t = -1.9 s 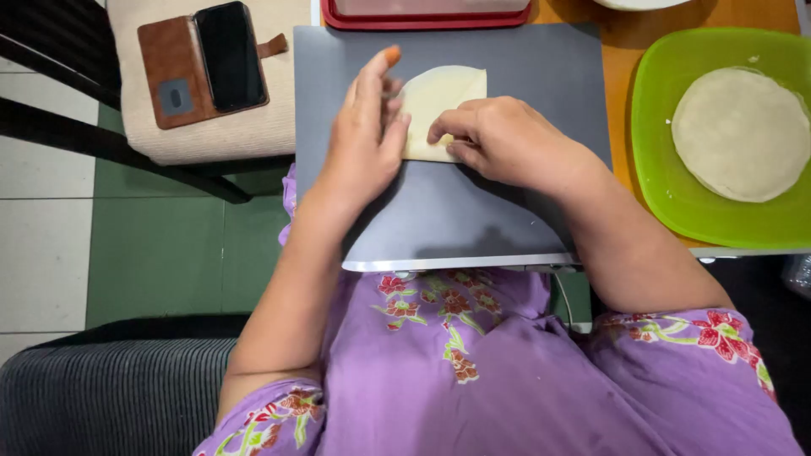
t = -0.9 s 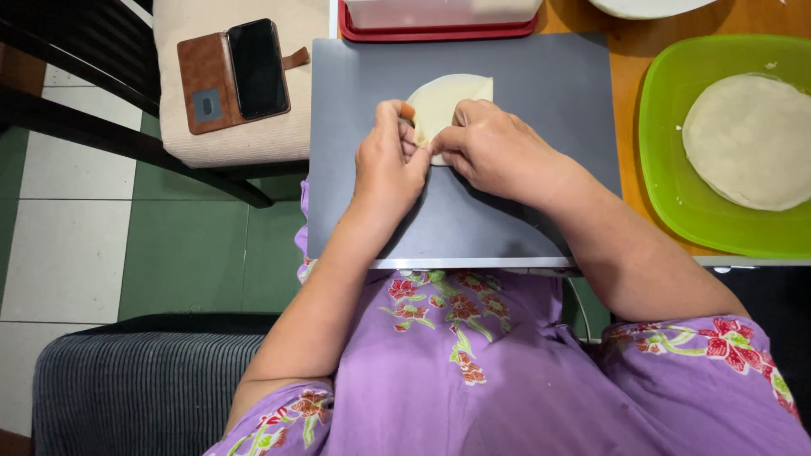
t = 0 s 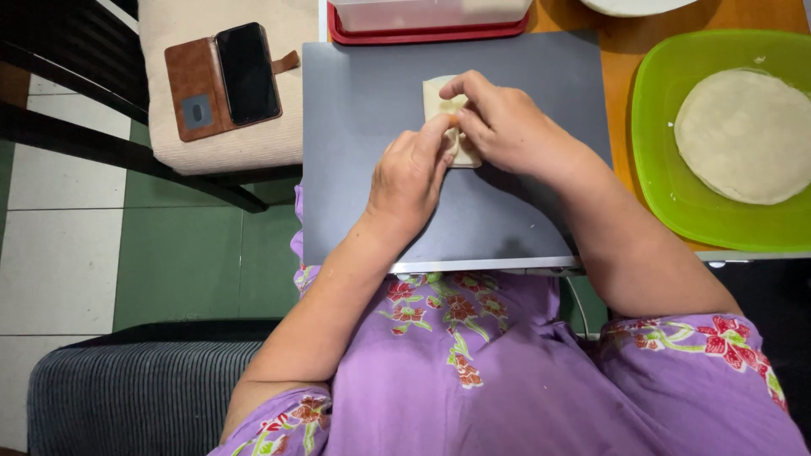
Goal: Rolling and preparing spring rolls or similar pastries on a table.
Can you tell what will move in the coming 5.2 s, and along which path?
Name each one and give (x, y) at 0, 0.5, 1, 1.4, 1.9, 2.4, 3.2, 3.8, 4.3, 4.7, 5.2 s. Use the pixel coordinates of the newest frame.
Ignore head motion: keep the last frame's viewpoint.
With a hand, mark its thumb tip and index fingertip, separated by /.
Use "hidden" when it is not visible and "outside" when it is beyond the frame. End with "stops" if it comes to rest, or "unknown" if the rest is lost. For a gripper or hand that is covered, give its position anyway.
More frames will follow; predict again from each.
pale spring roll wrapper with filling: (451, 122) (451, 121) (451, 121) (451, 120) (457, 123) (462, 133) (477, 133) (483, 133) stops
left hand: (450, 154)/(449, 116) (448, 161)/(458, 139) (450, 164)/(459, 141) (456, 162)/(457, 132) (450, 150)/(460, 113) (457, 165)/(460, 129) (447, 132)/(451, 103) (474, 154)/(476, 133) (470, 159)/(472, 134) (480, 190)/(477, 134) (476, 174)/(473, 137)
right hand: (459, 111)/(452, 90) (466, 107)/(463, 95) (466, 114)/(462, 100) (458, 114)/(466, 101) (457, 114)/(462, 106) (472, 141)/(470, 121) (504, 94)/(499, 81) (485, 119)/(485, 112) (496, 155)/(492, 133) (494, 190)/(494, 138) (504, 165)/(494, 138)

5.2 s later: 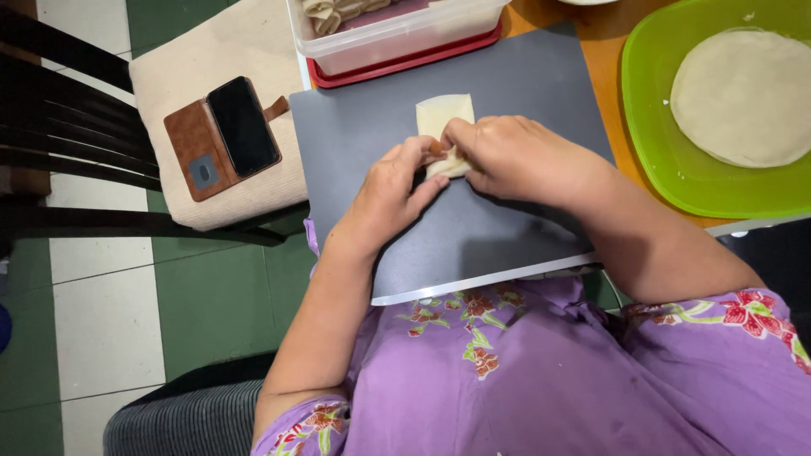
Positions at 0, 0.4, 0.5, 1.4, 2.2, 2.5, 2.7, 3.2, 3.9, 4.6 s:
pale spring roll wrapper with filling: (446, 143) (440, 143) (440, 144) (438, 143) (440, 122) (444, 115) (436, 112) (442, 111) (449, 134) (439, 133)
left hand: (446, 179)/(435, 145) (434, 156)/(432, 145) (434, 153)/(431, 145) (429, 141)/(428, 130) (424, 116)/(421, 109) (427, 95)/(419, 96) (423, 91)/(410, 91) (436, 112)/(416, 97) (446, 165)/(436, 98) (432, 147)/(428, 118)
right hand: (470, 167)/(456, 143) (459, 148)/(450, 137) (458, 146)/(451, 136) (453, 177)/(454, 151) (460, 110)/(456, 102) (456, 103)/(452, 98) (449, 117)/(445, 96) (456, 129)/(443, 80) (462, 151)/(441, 95) (455, 136)/(446, 118)

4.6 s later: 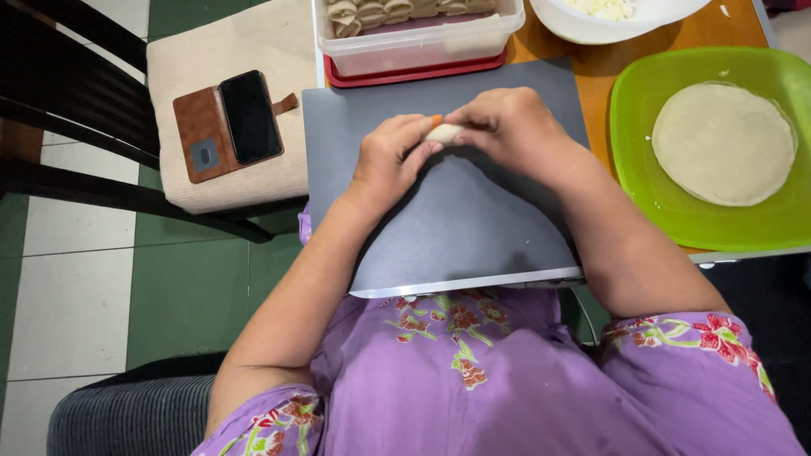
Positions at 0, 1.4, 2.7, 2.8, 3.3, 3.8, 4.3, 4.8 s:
pale spring roll wrapper with filling: (445, 133) (450, 145) (442, 114) (443, 115) (445, 110) (449, 60) (462, 87) (472, 84)
left hand: (437, 146)/(436, 118) (441, 169)/(442, 127) (434, 123)/(431, 98) (433, 122)/(431, 96) (433, 115)/(428, 74) (428, 42)/(443, 34) (451, 70)/(460, 57) (454, 69)/(462, 54)
right hand: (460, 137)/(453, 120) (463, 163)/(459, 133) (462, 110)/(459, 94) (464, 109)/(459, 99) (461, 104)/(456, 94) (471, 63)/(465, 57) (467, 73)/(463, 66) (482, 58)/(474, 59)

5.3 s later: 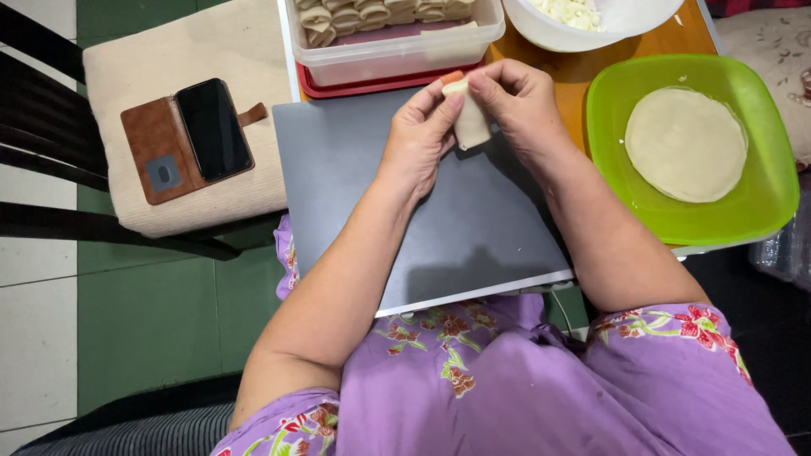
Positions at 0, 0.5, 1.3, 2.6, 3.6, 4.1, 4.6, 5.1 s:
pale spring roll wrapper with filling: (468, 114) (448, 90) (459, 82) (465, 88) (475, 76) (468, 106) stops
left hand: (455, 95)/(461, 76) (422, 79)/(427, 62) (444, 91)/(444, 60) (455, 100)/(454, 63) (444, 90)/(443, 50) (466, 109)/(469, 82) (466, 111)/(457, 89) (471, 117)/(462, 95)
right hand: (475, 78)/(470, 83) (462, 98)/(461, 91) (496, 65)/(494, 35) (528, 39)/(485, 76) (514, 48)/(488, 66) (511, 56)/(481, 52) (469, 82)/(465, 93) (469, 75)/(468, 97)

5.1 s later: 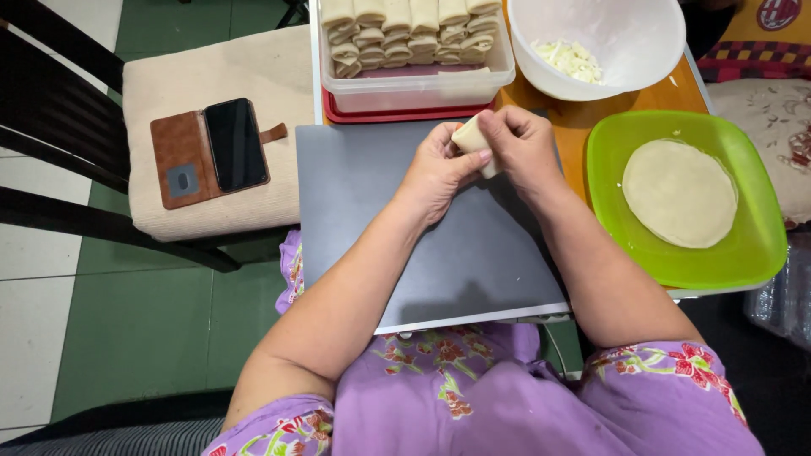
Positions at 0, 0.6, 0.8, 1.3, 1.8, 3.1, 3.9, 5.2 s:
pale spring roll wrapper with filling: (478, 144) (466, 130) (456, 122) (453, 120) (452, 119) (414, 80) (446, 11) (454, 47)
left hand: (485, 152)/(477, 132) (470, 134)/(459, 115) (454, 123)/(445, 109) (450, 122)/(445, 108) (449, 121)/(444, 107) (410, 86)/(395, 60) outside (446, 47)/(427, 46)
right hand: (486, 115)/(482, 134) (490, 115)/(480, 130) (511, 102)/(468, 109) (477, 124)/(469, 112) (479, 122)/(474, 115) (518, 101)/(519, 96) (539, 77)/(522, 80) (518, 93)/(503, 99)

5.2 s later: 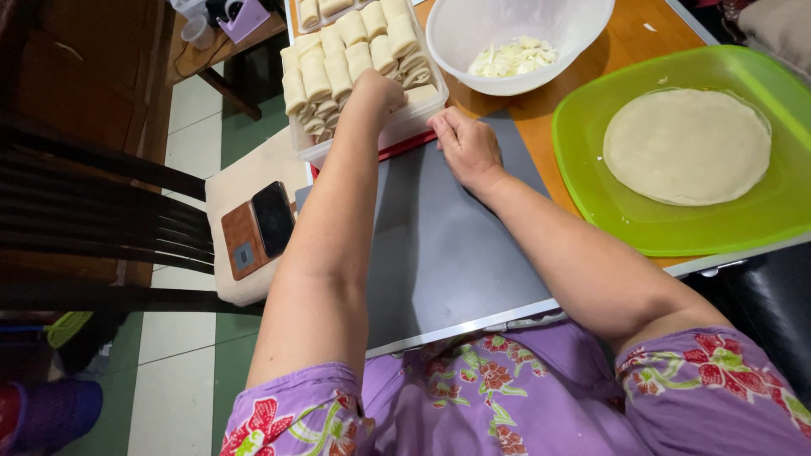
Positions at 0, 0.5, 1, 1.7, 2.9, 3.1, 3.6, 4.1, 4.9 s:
left hand: (406, 99)/(392, 105) (398, 104)/(385, 103) (390, 95)/(385, 99) (414, 99)/(391, 83) (413, 91)/(408, 92) (416, 94)/(410, 97) (410, 93)/(394, 81) (392, 93)/(387, 93) (402, 71)/(386, 55)

